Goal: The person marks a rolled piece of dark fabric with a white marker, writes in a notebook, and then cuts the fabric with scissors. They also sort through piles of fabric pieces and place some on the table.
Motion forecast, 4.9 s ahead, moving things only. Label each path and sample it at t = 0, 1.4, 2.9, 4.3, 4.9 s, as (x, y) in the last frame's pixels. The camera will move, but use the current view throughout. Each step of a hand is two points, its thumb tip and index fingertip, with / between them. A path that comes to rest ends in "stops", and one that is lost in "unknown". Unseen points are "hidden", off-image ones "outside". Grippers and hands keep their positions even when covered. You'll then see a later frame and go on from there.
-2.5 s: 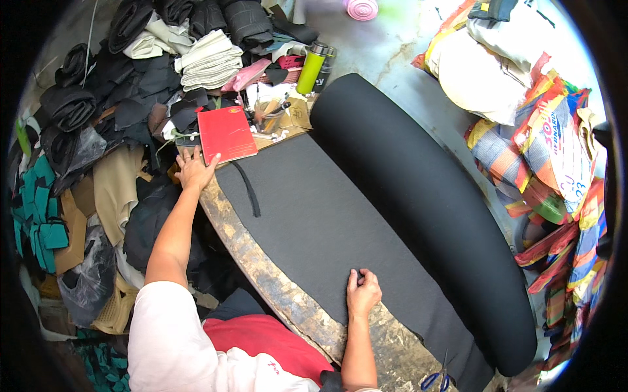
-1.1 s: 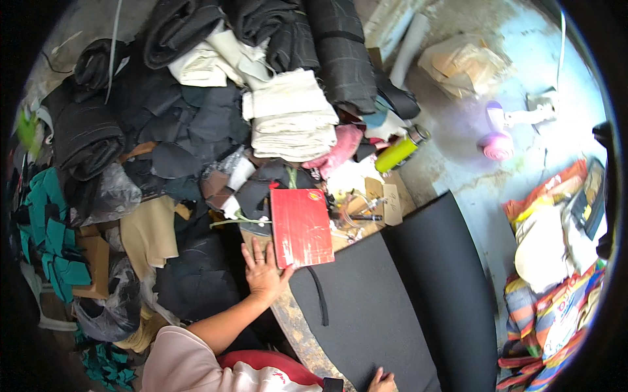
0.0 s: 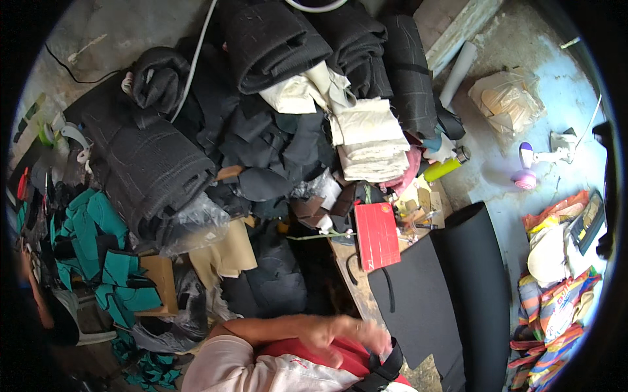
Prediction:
thick dark grey fabric roll: (351, 34) (351, 34) (341, 31) (330, 47) (330, 47)
large cream cloth: (291, 95) (291, 95) (279, 77) (255, 152) (265, 145)
small folded cream cloth: (332, 86) (332, 86) (332, 86) (356, 73) (342, 103)
left hand: (335, 368)/(382, 351) (355, 199)/(346, 134) (278, 112)/(271, 101) (229, 216)/(224, 203) (244, 219)/(232, 205)
right hand: (362, 351)/(368, 345) (331, 84)/(366, 55) (347, 70)/(372, 61) (359, 75)/(355, 80) (325, 104)/(324, 87)

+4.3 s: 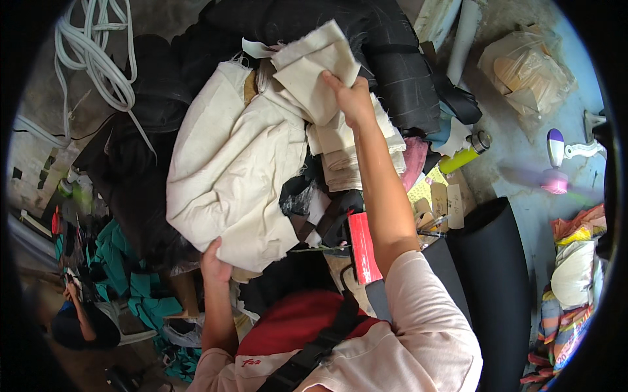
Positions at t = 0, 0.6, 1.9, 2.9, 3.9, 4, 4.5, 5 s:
small folded cream cloth: (314, 73) (315, 106) (385, 247) (392, 270) (397, 273) (397, 274) (416, 274) (403, 274)
left hand: (219, 238)/(218, 225) (231, 241)/(222, 228) (263, 243)/(241, 233) (349, 262)/(344, 254) (345, 259)/(344, 248) (344, 260)/(342, 249) (401, 310)/(417, 285) (361, 263)/(349, 243)
right hand: (320, 75)/(321, 78) (301, 109)/(295, 92) (401, 257)/(408, 243) (408, 293)/(443, 295) (393, 299)/(411, 290) (401, 296)/(429, 294) (442, 296)/(441, 295) (434, 298)/(437, 302)

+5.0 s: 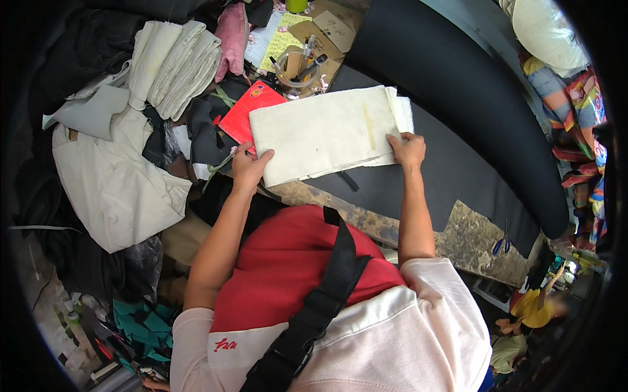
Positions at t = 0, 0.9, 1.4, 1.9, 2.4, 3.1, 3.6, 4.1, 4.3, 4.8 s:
small folded cream cloth: (329, 132) (382, 128) (379, 125) (379, 125) (366, 111) stops
red notebook: (247, 111) (270, 124) (268, 130) stops
left hand: (273, 153)/(252, 144) (296, 157)/(294, 147) (237, 133)/(232, 127) (162, 64)/(149, 50) (133, 69)/(135, 60) (148, 57)/(144, 55) (144, 54)/(142, 55) (168, 77)/(144, 62) (145, 66)/(136, 58) (140, 63)/(139, 57)
right hand: (392, 135)/(402, 138) (396, 147)/(395, 144) (350, 154)/(371, 126) (353, 155)/(373, 126) (241, 89)/(240, 73) (184, 58)/(180, 40) (204, 68)/(218, 42) (171, 22)/(174, 30) (192, 68)/(201, 46) (206, 67)/(217, 58)

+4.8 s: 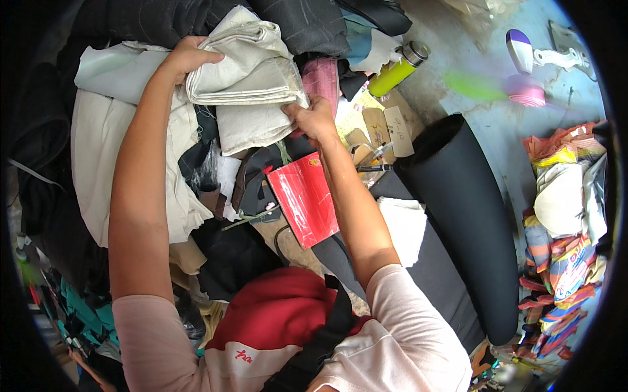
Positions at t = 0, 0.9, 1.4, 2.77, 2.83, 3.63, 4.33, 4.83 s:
thick dark grey fabric roll: (152, 20) (152, 20) (152, 20) (152, 20) (152, 20) (137, 14) outside hidden
large cream cloth: (108, 167) (108, 167) (108, 167) (108, 167) (108, 167) (188, 183) (189, 177) (187, 194)
stack of folded cream cloths: (249, 83) (282, 149) (276, 166) (321, 183) (320, 184) (195, 140) stops
left hand: (221, 58)/(220, 48) (286, 213)/(289, 190) (224, 176)/(202, 158) (300, 208)/(294, 189) (300, 209)/(294, 189) (183, 188)/(189, 168) (189, 182)/(187, 171) (196, 182)/(187, 173)
right hand: (284, 111)/(294, 105) (328, 205)/(320, 168) (290, 202)/(304, 175) (368, 178)/(372, 176) (370, 178)/(372, 175) (167, 22)/outside outside unknown

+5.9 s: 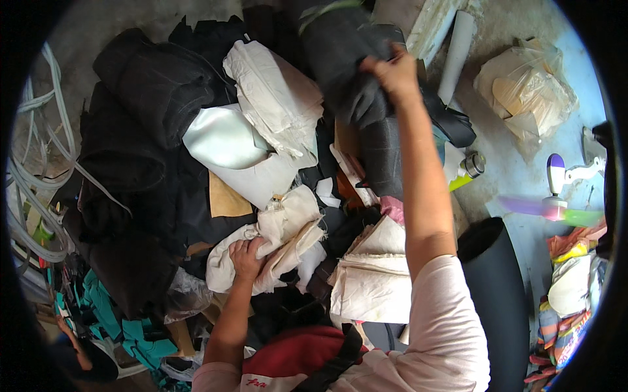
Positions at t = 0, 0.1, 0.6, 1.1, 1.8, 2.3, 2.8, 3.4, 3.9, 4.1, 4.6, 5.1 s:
dark fabric roll tied with green strip: (343, 57) (380, 50) (243, 43) (310, 104) stops
large cream cloth: (267, 240) (268, 239) (267, 241) (265, 242) (266, 242) (266, 243) (250, 243) (281, 311) (304, 305) (349, 286) (273, 308) (184, 346)
frayed cream cloth: (275, 96) (275, 96) (275, 96) (284, 136) (309, 91) (393, 178) (443, 199) (326, 244) (306, 252) (368, 218) (251, 270) (156, 324)
left hand: (266, 248)/(261, 240) (265, 248)/(261, 239) (267, 248)/(259, 240) (268, 250)/(260, 240) (265, 248)/(260, 239) (251, 238)/(241, 219) (198, 225)/(202, 212) (285, 278)/(314, 254) (261, 328)/(295, 265) (298, 303)/(274, 243) (212, 272)/(204, 240) (132, 317)/(133, 280)
right hand: (361, 61)/(375, 43) (393, 39)/(405, 22) (285, 39)/(303, 23) (281, 111)/(297, 101) (327, 43)/(333, 39) (498, 110)/(492, 88) (464, 213)/(475, 210) (329, 269)/(340, 246) (344, 289)/(306, 272) (409, 268)/(372, 243) (291, 370)/(291, 309) outside/(236, 347)

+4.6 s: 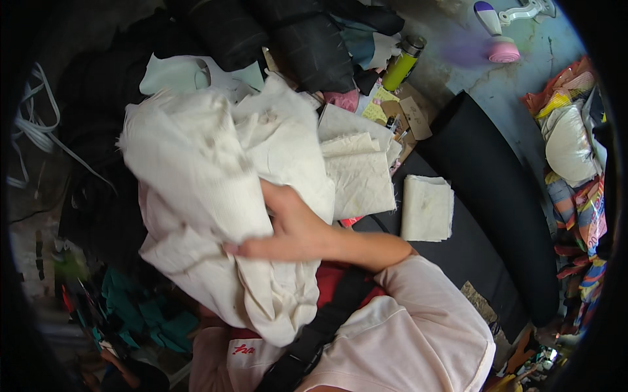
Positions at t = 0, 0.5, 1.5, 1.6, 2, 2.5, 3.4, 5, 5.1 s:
large cream cloth: (235, 211) (163, 262) (262, 81) (273, 82) (328, 87) stops
small folded cream cloth: (427, 208) (427, 208) (427, 208) (426, 209) (422, 209) (422, 207) (417, 204) (449, 221) (449, 221)
stack of folded cream cloths: (358, 167) (358, 167) (358, 167) (358, 167) (358, 167) (389, 195) (305, 142) (355, 169) (414, 220)
frayed cream cloth: (196, 167) (127, 240) (240, 55) (244, 52) (249, 54) (249, 54) hidden hidden hidden
left hand: (181, 201)/(176, 183) (118, 258)/(119, 232) (269, 85)/(248, 64) (268, 86)/(243, 61) (320, 199)/(299, 185) (324, 192)/(314, 186) (256, 141)/(276, 117) (281, 155)/(301, 141) (278, 168)/(289, 155)
right hand: (234, 242)/(224, 177) (219, 301)/(193, 242) (430, 178)/(448, 170) (437, 204)/(459, 200) (427, 217)/(449, 217) (426, 215)/(439, 217) (425, 213)/(436, 215) (413, 193)/(368, 137) (417, 200)/(362, 151)

